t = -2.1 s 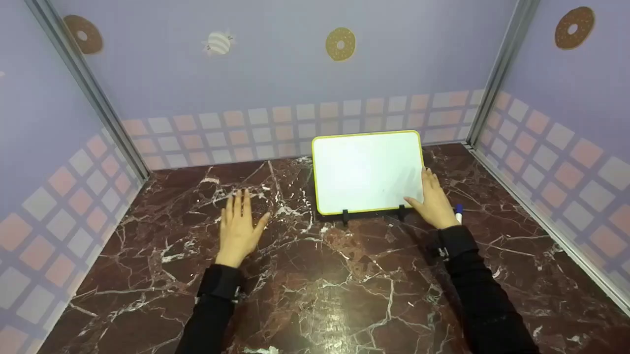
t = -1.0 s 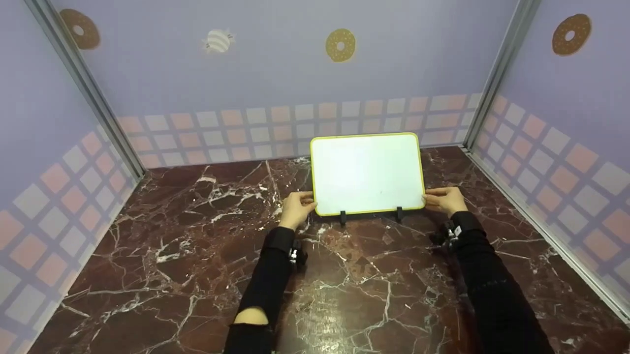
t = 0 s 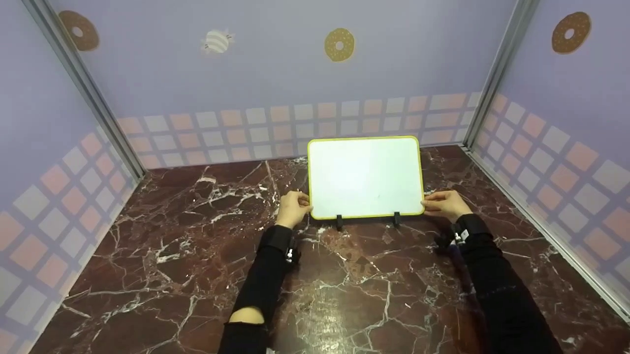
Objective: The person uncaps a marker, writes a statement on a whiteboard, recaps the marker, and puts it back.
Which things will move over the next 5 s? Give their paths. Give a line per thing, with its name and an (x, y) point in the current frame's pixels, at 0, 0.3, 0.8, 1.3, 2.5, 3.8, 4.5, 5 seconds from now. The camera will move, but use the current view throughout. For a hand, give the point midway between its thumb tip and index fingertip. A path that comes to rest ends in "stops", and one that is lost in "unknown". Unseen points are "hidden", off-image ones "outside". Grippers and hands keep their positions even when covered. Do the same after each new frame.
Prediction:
yellow-framed whiteboard on black stand: (365, 178) (361, 183) (349, 193) (333, 203) (327, 208) stops
white marker with blue end: (456, 220) (456, 220) (456, 220) (456, 220) (456, 220) (457, 228) (414, 194) (368, 218)
blue marker cap: (456, 210) (456, 210) (456, 210) (456, 210) (456, 210) (455, 208) (403, 173) (343, 210)
left hand: (308, 199) (303, 205) (289, 219) (270, 234) (262, 239) unknown
right hand: (417, 199) (415, 204) (406, 215) (393, 226) (393, 221) (452, 212) (414, 191) (364, 214)

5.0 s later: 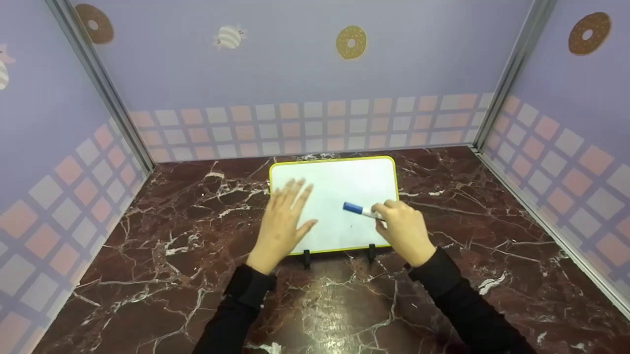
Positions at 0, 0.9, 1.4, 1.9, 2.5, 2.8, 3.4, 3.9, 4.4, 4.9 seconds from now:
white marker with blue end: (377, 216) (357, 232) (357, 231) (359, 224) (359, 223) (359, 223) (358, 225) (357, 226) (357, 225) (350, 231)
blue marker cap: (352, 207) (333, 232) (333, 231) (318, 220) (255, 197) (241, 212) (237, 242) stops
left hand: (310, 199) (332, 231) (332, 229) (319, 218) (256, 193) (243, 209) (235, 240) (235, 244) (239, 222) (310, 212)
right hand: (373, 213) (352, 227) (351, 226) (358, 220) (359, 220) (359, 220) (359, 222) (358, 222) (359, 221) (350, 226)

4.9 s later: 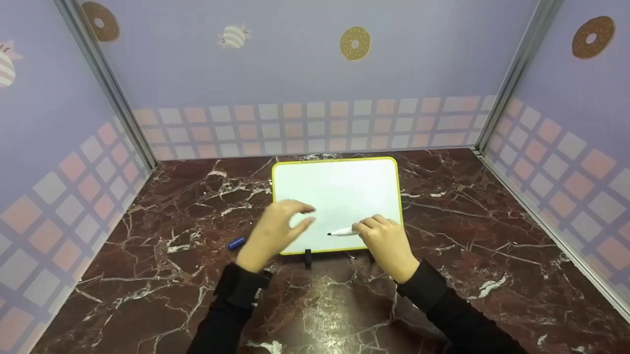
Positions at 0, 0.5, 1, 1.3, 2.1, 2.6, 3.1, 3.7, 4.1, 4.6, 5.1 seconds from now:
white marker with blue end: (351, 231) (341, 241) (343, 240) (350, 227) (353, 226) (356, 220) (342, 206) (320, 202) (318, 201) (318, 215) (318, 210)
left hand: (312, 212) (339, 237) (339, 237) (335, 229) (338, 229) (299, 197) (271, 200) stops
right hand: (352, 226) (345, 236) (343, 231) (350, 213) (348, 220) (356, 211) (332, 198) (310, 197) (309, 196) (311, 210) (309, 205)

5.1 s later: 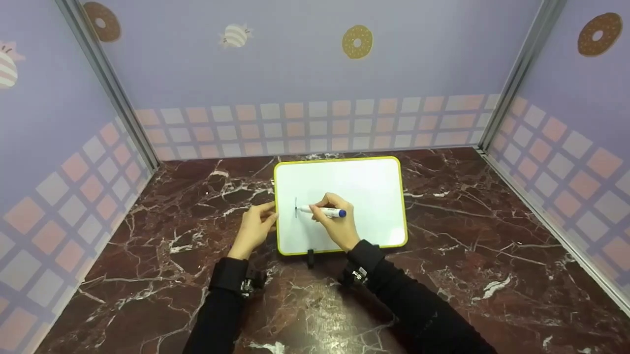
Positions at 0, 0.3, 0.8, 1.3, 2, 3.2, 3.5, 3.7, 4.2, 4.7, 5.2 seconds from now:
white marker with blue end: (321, 210) (327, 209) (327, 203) (329, 216) (334, 213) (342, 206) (339, 202) (339, 202) (340, 213) (348, 207) (346, 205)
right hand: (311, 205) (317, 203) (316, 196) (320, 210) (325, 207) (332, 200) (329, 195) (328, 196) (332, 206) (338, 201) (336, 198)

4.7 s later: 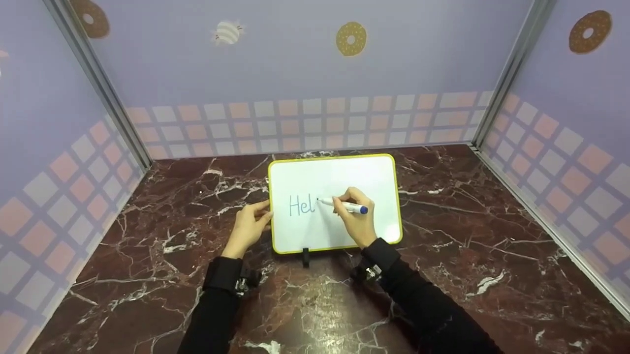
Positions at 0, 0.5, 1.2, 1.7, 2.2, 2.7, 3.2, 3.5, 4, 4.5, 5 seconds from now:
white marker with blue end: (343, 205) (340, 203) (350, 209) (351, 207) (349, 210) (368, 203) (370, 204) (369, 204) (374, 202) (376, 203) (384, 199)
right hand: (332, 199) (331, 196) (343, 202) (343, 201) (343, 203) (361, 196) (363, 197) (363, 197) (369, 194) (373, 196) (380, 192)

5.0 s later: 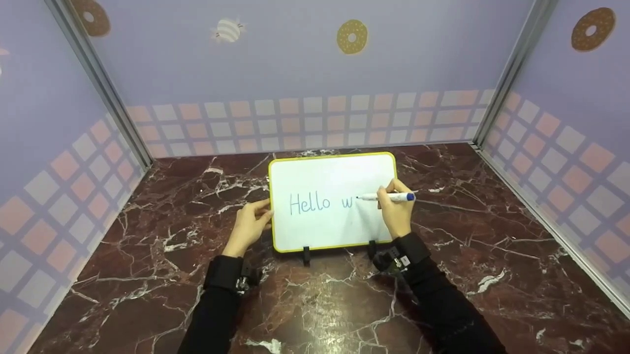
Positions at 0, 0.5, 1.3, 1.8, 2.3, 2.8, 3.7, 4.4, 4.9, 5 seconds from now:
white marker with blue end: (385, 198) (385, 197) (393, 194) (392, 196) (392, 198) (397, 194) (398, 191) (402, 194) stops
right hand: (381, 190) (381, 191) (389, 188) (388, 189) (390, 192) (396, 187) (393, 185) (401, 188) stops

